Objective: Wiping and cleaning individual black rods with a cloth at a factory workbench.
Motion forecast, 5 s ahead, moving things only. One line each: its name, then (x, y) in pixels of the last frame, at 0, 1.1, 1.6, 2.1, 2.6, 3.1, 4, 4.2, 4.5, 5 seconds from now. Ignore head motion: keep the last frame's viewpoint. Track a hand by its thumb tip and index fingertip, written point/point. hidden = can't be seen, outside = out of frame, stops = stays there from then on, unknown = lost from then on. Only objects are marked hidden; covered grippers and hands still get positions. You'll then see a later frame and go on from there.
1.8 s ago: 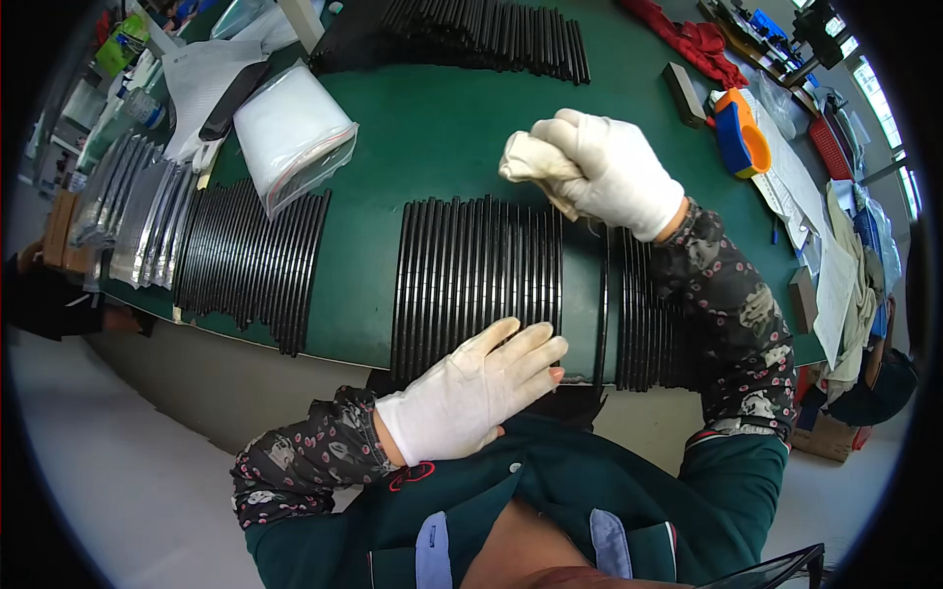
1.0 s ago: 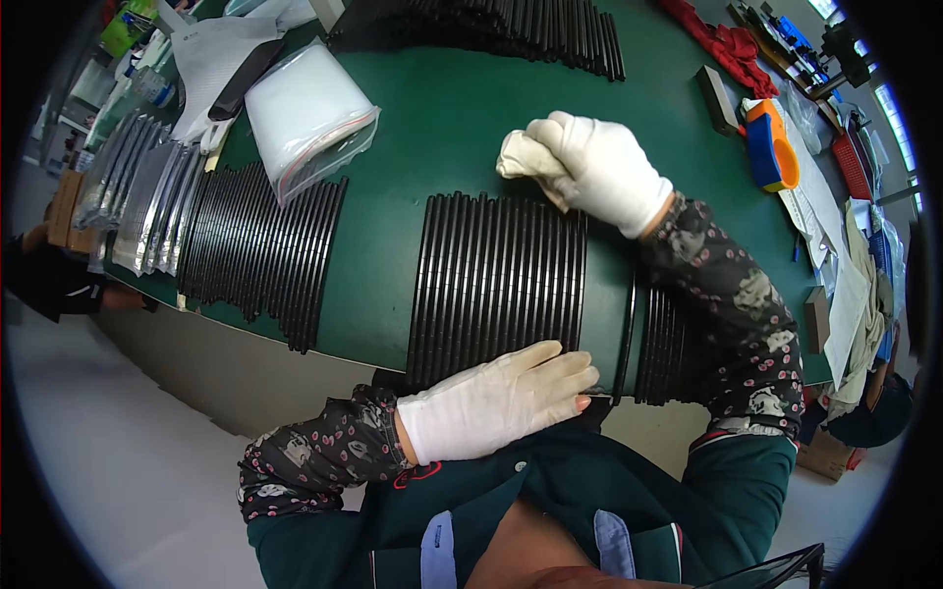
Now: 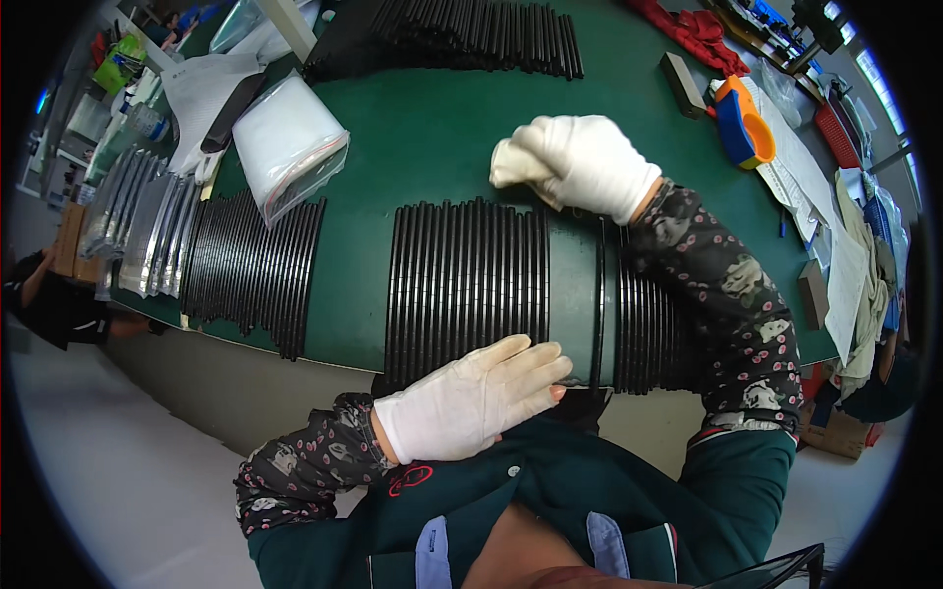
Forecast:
off-white wiping cloth: (517, 166) (550, 258) (521, 204) (520, 317) (517, 190) (614, 146) (557, 288) (549, 279) (532, 225) (505, 264)
large row of black rods: (469, 286) (492, 286) (497, 286) (481, 290) (494, 289) (494, 285) (502, 291) (503, 291) (504, 292) (504, 302)
left hand: (498, 437)/(554, 391) (553, 441)/(617, 405) (547, 441)/(616, 407) (549, 445)/(616, 412) (541, 439)/(608, 404) (586, 446)/(655, 386) (579, 443)/(639, 410) (568, 440)/(629, 411) stops
right hand: (538, 183)/(521, 144) (564, 258)/(560, 240) (530, 209)/(536, 191) (532, 303)/(518, 285) (529, 209)/(528, 178) (608, 150)/(615, 126) (567, 282)/(554, 261) (562, 275)/(559, 257) (540, 223)/(538, 208) (524, 259)/(516, 247)

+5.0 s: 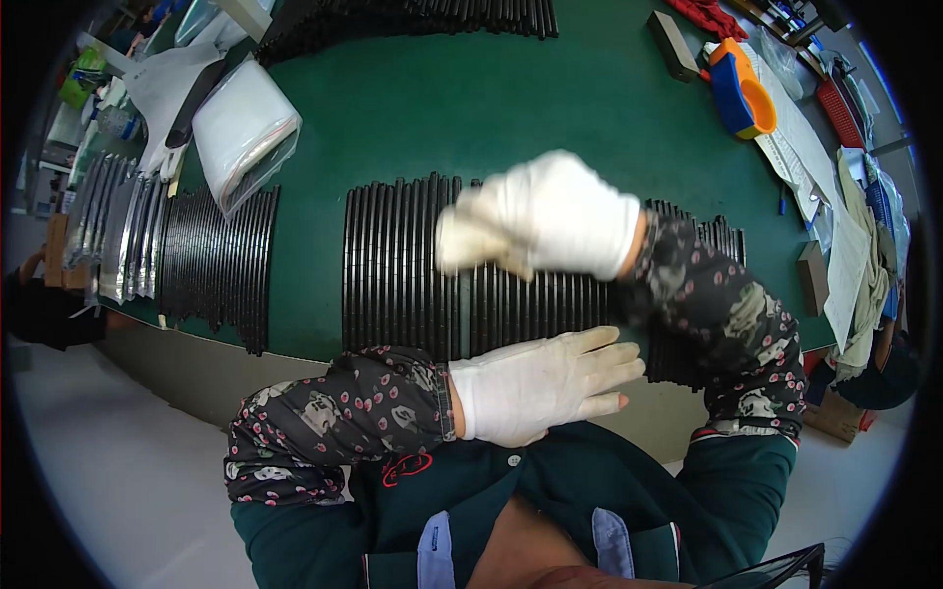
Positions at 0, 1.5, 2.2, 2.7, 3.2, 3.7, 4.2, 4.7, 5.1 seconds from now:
off-white wiping cloth: (471, 243) (709, 115) (603, 237) (547, 247) (535, 245) (619, 119) (598, 298) (606, 161) (638, 135)
large row of black rods: (474, 283) (467, 250) (506, 268) (496, 269) (496, 279) (508, 266) (498, 260) (505, 262) (511, 261)
small row of black rods: (695, 258) (689, 274) (719, 302) stops
left hand: (551, 430)/(620, 398) (657, 406)/(716, 356) (579, 444)/(649, 405) (580, 427)/(651, 392) (585, 435)/(657, 396) (578, 435)/(653, 393) (581, 422)/(645, 397) (569, 424)/(643, 396) (574, 430)/(652, 397)
right hand: (493, 237)/(483, 224) (703, 118)/(710, 92) (611, 262)/(611, 240) (571, 239)/(564, 216) (558, 251)/(552, 223) (616, 133)/(620, 104) (620, 289)/(606, 254) (617, 197)/(614, 156) (644, 150)/(652, 126)

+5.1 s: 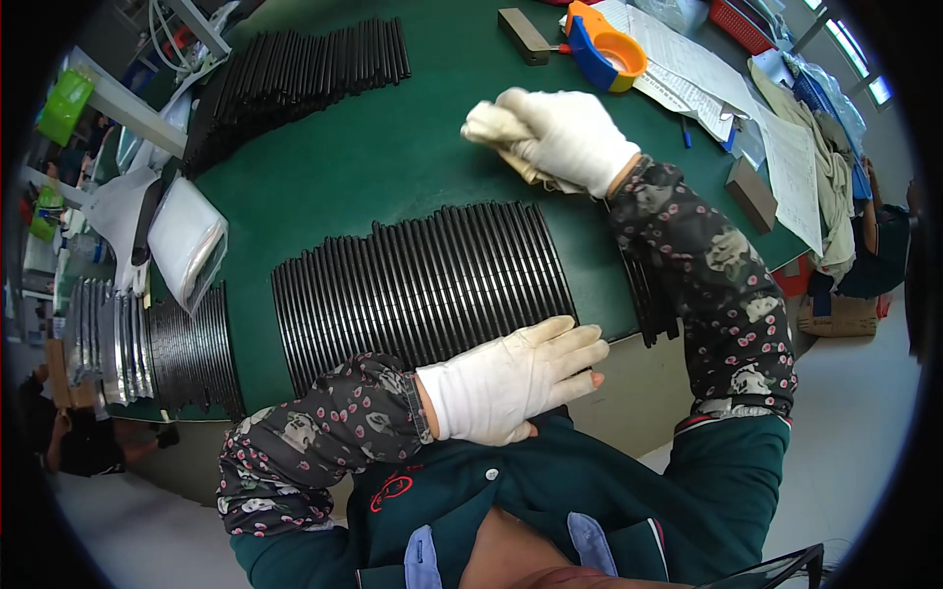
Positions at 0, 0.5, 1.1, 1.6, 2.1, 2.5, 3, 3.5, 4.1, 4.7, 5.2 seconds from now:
off-white wiping cloth: (501, 134) (691, 140) (568, 274) (511, 165) (576, 145) (649, 175) (618, 348) (578, 285) (603, 349) (636, 372) (661, 336)
large row of black rods: (423, 292) (409, 277) (438, 282) (438, 283) (441, 279) (471, 310) (463, 322) (460, 328) (463, 328) (473, 322) (475, 316)
small row of black rods: (647, 294) (626, 234) (579, 233) (572, 257) (579, 251) hidden hidden hidden hidden hidden hidden
left hand: (531, 430)/(599, 378) (647, 340)/(680, 281) (579, 411)/(634, 363) (585, 396)/(637, 356) (587, 378)/(638, 351) (550, 235)/(591, 195) (573, 241)/(600, 212) (577, 238)/(607, 206) (592, 235)/(623, 201) (603, 231)/(630, 201) (605, 230)/(629, 198)
right hand: (510, 145)/(512, 119) (690, 120)/(685, 110) (578, 275)/(554, 242) (528, 192)/(514, 165) (571, 153)/(579, 126) (651, 196)/(649, 159) (630, 331)/(604, 324) (605, 293)/(577, 278) (624, 340)/(597, 327) (653, 352)/(625, 348) (671, 338)/(647, 321)

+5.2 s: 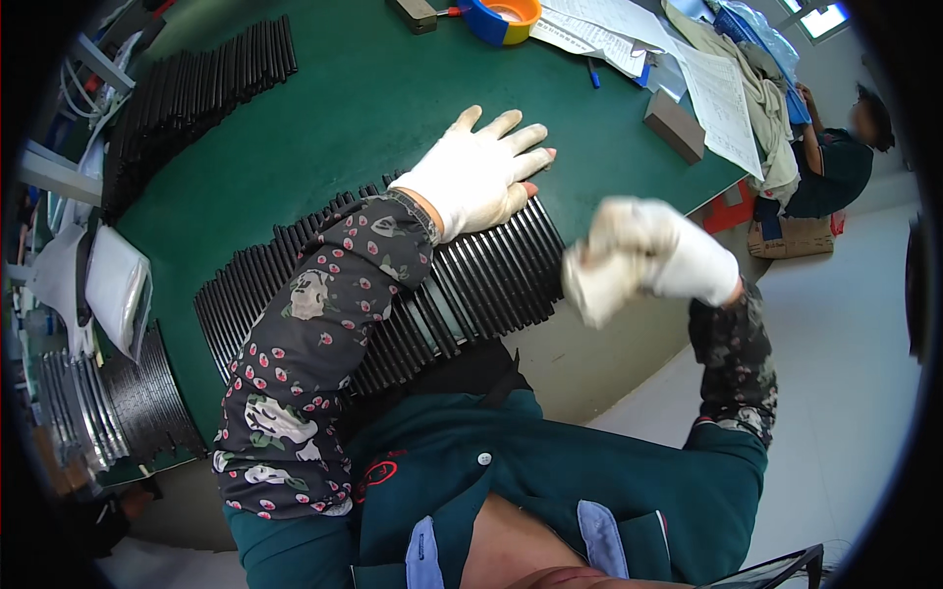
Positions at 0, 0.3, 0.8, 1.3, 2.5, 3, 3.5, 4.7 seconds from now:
off-white wiping cloth: (600, 284) (618, 246) (571, 203) (535, 222) (535, 330) (496, 359) (438, 235) (538, 342)
left hand: (524, 186)/(545, 149) (523, 189)/(546, 151) (521, 186)/(544, 149) (524, 188)/(546, 150) (528, 185)/(547, 142) (466, 193)/(496, 149) (480, 194)/(503, 149) (482, 188)/(510, 144)
right hand: (612, 285)/(579, 272) (610, 252)/(590, 236) (591, 261)/(589, 216) (573, 224)/(555, 211) (561, 324)/(542, 317) (521, 331)/(481, 339) (483, 256)/(443, 250) (561, 320)/(533, 328)

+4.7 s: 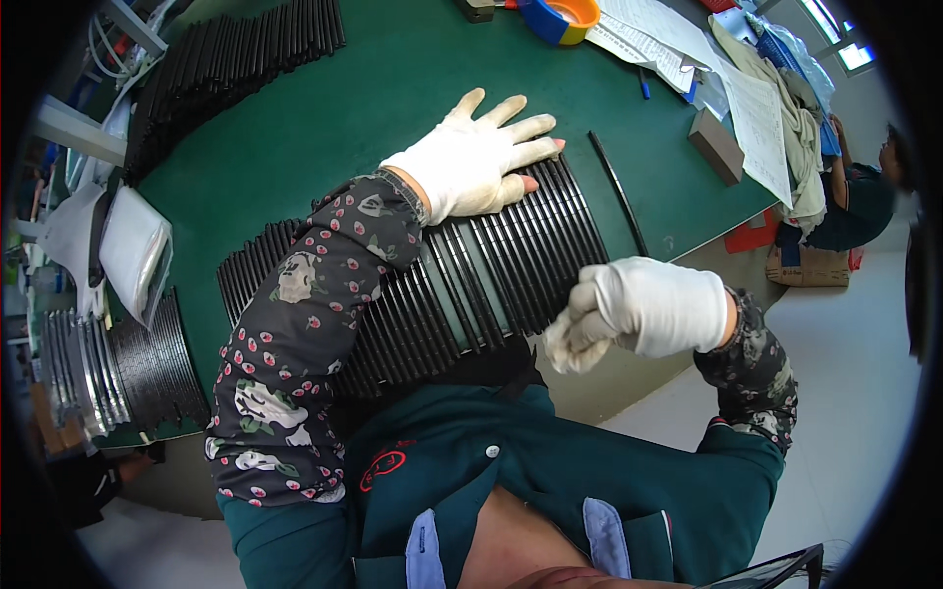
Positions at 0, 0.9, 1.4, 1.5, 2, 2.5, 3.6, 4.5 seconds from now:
off-white wiping cloth: (572, 345) (627, 178) (540, 233) (556, 311) (528, 308) (536, 238) (513, 385) (472, 244)
large row of black rods: (435, 280) (452, 279) (446, 286) (440, 290) (436, 293) (423, 286) hidden (393, 295)
left hand: (526, 184)/(558, 143) (550, 175)/(584, 133) (561, 189)/(588, 157) (561, 190)/(588, 157) (564, 190)/(587, 156) (530, 157)/(566, 108) unknown
right hand: (596, 325)/(569, 330) (626, 194)/(619, 161) (579, 257)/(543, 252) (586, 308)/(550, 310) (570, 308)/(527, 302) (570, 263)/(548, 242) (535, 359)/(504, 372) (525, 269)/(470, 249)

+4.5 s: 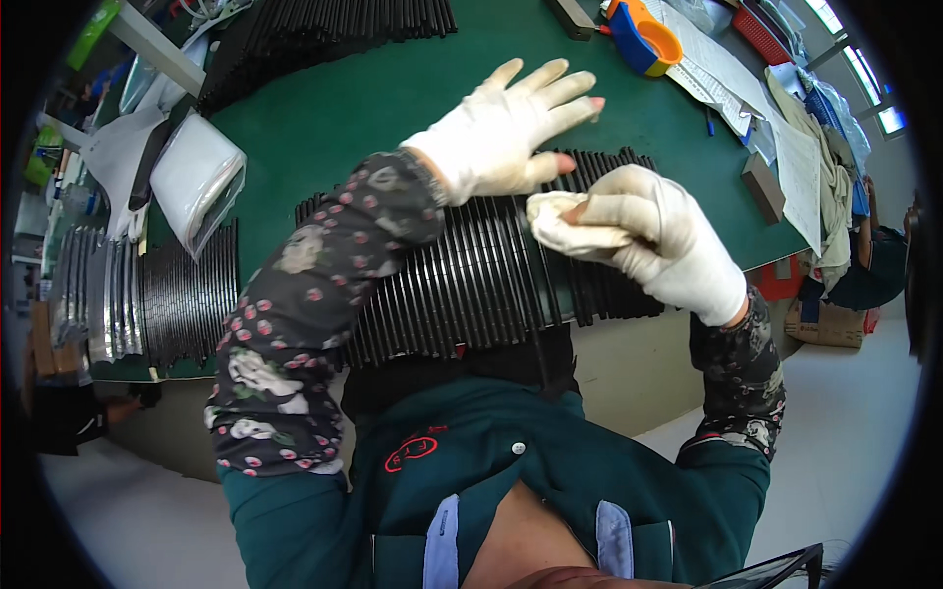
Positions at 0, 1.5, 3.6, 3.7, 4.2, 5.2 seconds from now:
off-white wiping cloth: (569, 225) (487, 301) (397, 312) (410, 342) (419, 328) (320, 290)
large row of black rods: (486, 261) (481, 259) (466, 250) (469, 253) (442, 252) (455, 246)
left hand: (555, 168)/(596, 112) (535, 197)/(560, 153) (470, 224)/(506, 177) (472, 223)/(508, 175) (448, 195)/(484, 127) (394, 195)/(414, 145)
right hand: (606, 257)/(572, 227) (526, 310)/(486, 303) (434, 340)/(409, 329) (439, 352)/(418, 343) (469, 341)/(408, 334) (358, 332)/(330, 330)

